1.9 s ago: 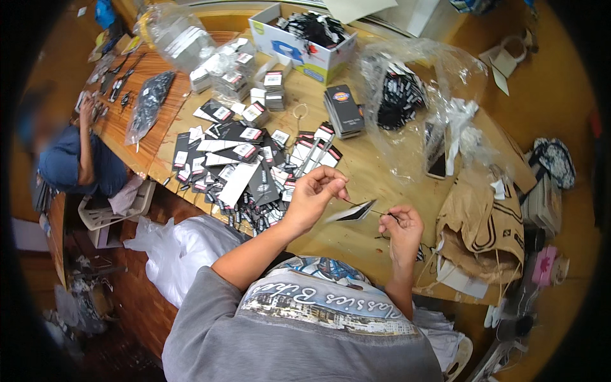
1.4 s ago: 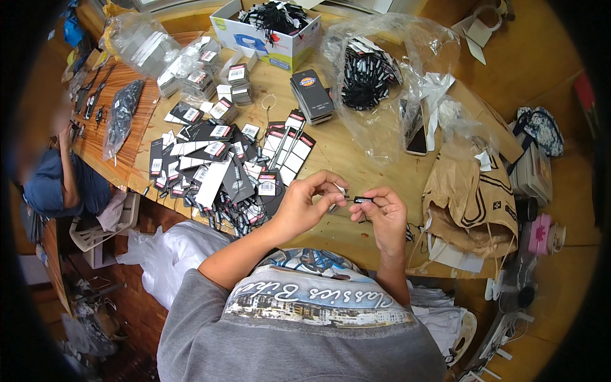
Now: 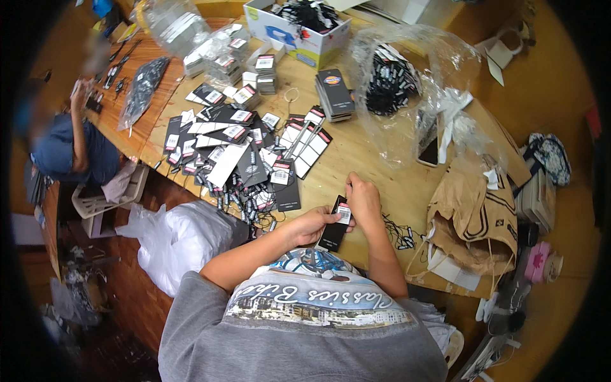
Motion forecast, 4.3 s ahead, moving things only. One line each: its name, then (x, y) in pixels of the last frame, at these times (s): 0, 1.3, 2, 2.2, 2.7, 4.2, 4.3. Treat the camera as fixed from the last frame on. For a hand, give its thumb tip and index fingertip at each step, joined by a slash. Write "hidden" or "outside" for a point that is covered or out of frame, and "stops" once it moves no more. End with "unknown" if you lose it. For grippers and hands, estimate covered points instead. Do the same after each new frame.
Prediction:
black hang tag with string: (335, 223) (224, 149) stops
tall stack of small tags: (265, 74) (265, 74) (265, 74) (265, 74) (279, 76) (341, 184) (340, 184)
short stack of small tags: (246, 96) (246, 96) (246, 96) (246, 96) (246, 96) (239, 82) (242, 81)
left hand: (339, 210)/(348, 214) (204, 117)/(206, 98) (211, 87)/(216, 74) (210, 97)/(215, 87) (254, 88)/(262, 75) (255, 75)/(263, 76) (256, 76)/(262, 77)
right hand: (348, 184)/(351, 183) (237, 185)/(219, 182) (240, 47)/(255, 40) (288, 51)/(302, 72) (282, 60)/(283, 78) (328, 189)/(352, 181) (327, 188)/(352, 180)

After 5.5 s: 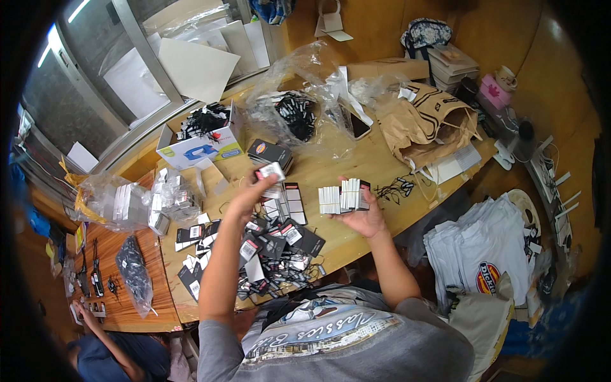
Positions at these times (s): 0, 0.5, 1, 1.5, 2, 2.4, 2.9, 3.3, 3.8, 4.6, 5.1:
tall stack of small tags: (342, 197) (349, 219) stops
short stack of small tags: (270, 176) (325, 192) stops
clear plastic bag with white sticker: (374, 91) (374, 91) (373, 81) (390, 94) (414, 155) (395, 161) (392, 162) (361, 184) (286, 227) (156, 294) (138, 306)
crumpled white paper wad: hidden hidden (365, 82) (369, 110) (384, 169) (378, 183) (372, 190) (343, 219) hidden hidden (151, 298)
left hand: (278, 178)/(264, 169) (333, 204)/(316, 178) (327, 210)/(308, 180) (343, 144)/(324, 135) (366, 139)/(365, 144) (345, 137)/(347, 144) (338, 133)/(338, 136) (306, 155)/(306, 150) (218, 228)/(215, 200) (115, 290)/(125, 272) (120, 310)/(126, 293)
right hand: (365, 194)/(343, 181) (345, 244)/(336, 212) (365, 89)/(371, 87) (432, 64)/(422, 63) (410, 169)/(393, 147) (388, 198)/(364, 176) (381, 201)/(350, 191) (357, 223)/(326, 216) (288, 248)/(266, 256) (182, 307)/(170, 312) (158, 301)/(140, 297)

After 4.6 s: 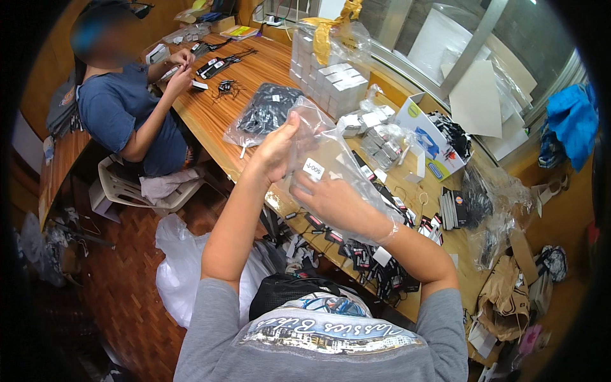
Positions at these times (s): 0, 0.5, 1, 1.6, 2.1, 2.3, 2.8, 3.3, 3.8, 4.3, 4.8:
short stack of small tags: (449, 269) (449, 269) (449, 269) (449, 269) (449, 269) (449, 269) (449, 269) (449, 269) (449, 269) (449, 269) (439, 259)
clear plastic bag with white sticker: (332, 172) (277, 144) (282, 152) (277, 152) (273, 160) (274, 156) (267, 157) (262, 169) (215, 210) (274, 260) (372, 328)
crumpled white paper wad: hidden (303, 159) (335, 105) hidden hidden hidden hidden (283, 158) (400, 300) (404, 346) hidden
small white tag bundle: hidden hidden (303, 168) (288, 173) (283, 183) (300, 159) (353, 26) hidden hidden hidden hidden
left hand: (293, 109)/(310, 113) (229, 110)/(253, 111) (235, 138)/(255, 135) (287, 138)/(274, 120) (276, 146)/(272, 134) (279, 147)/(275, 135) (321, 149)/(322, 140) (249, 159)/(259, 131) (181, 213)/(190, 177) (233, 267)/(253, 232) (340, 332)/(374, 308)
right hand: (312, 200)/(297, 188) (306, 170)/(293, 143) (340, 95)/(329, 81) (317, 159)/(317, 150) (287, 186)/(282, 168) (308, 157)/(310, 149) (340, 28)/(353, 32) (288, 134)/(277, 140) (412, 274)/(392, 293) (405, 343)/(409, 338) (440, 272)/(441, 246)

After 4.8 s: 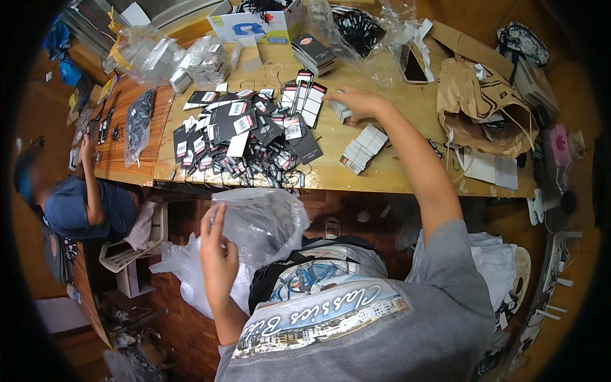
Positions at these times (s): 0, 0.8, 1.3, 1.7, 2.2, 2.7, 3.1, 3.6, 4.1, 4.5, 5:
tall stack of small tags: (364, 149) (364, 149) (364, 149) (359, 147) (352, 227) (302, 231) (286, 248) (355, 178) (371, 135) (354, 156) (354, 156)
short stack of small tags: (341, 108) (289, 230) (292, 235) (293, 232) (294, 230) hidden hidden hidden hidden hidden hidden
clear plastic bag with white sticker: (258, 225) (286, 228) (303, 223) (310, 229) (306, 227) (305, 224) (299, 240) (360, 149) (389, 145) (370, 114) (348, 117)
left hand: (223, 245)/(225, 204) (323, 258)/(338, 217) (288, 250)/(288, 212) (280, 252)/(279, 212) (289, 251)/(289, 209) (321, 259)/(326, 219) (316, 277)/(327, 234) (426, 228)/(433, 205) (431, 203)/(438, 188) (352, 80)/(381, 46) (368, 124)/(344, 59)
right hand: (354, 119)/(328, 95) (290, 237)/(277, 213) (307, 249)/(299, 240) (358, 170)/(361, 131) (382, 248)/(345, 203) (303, 246)/(291, 225) (281, 262)/(271, 245) (343, 193)/(361, 142) (357, 140)/(367, 107) (404, 155)/(396, 109) (335, 114)/(340, 96)

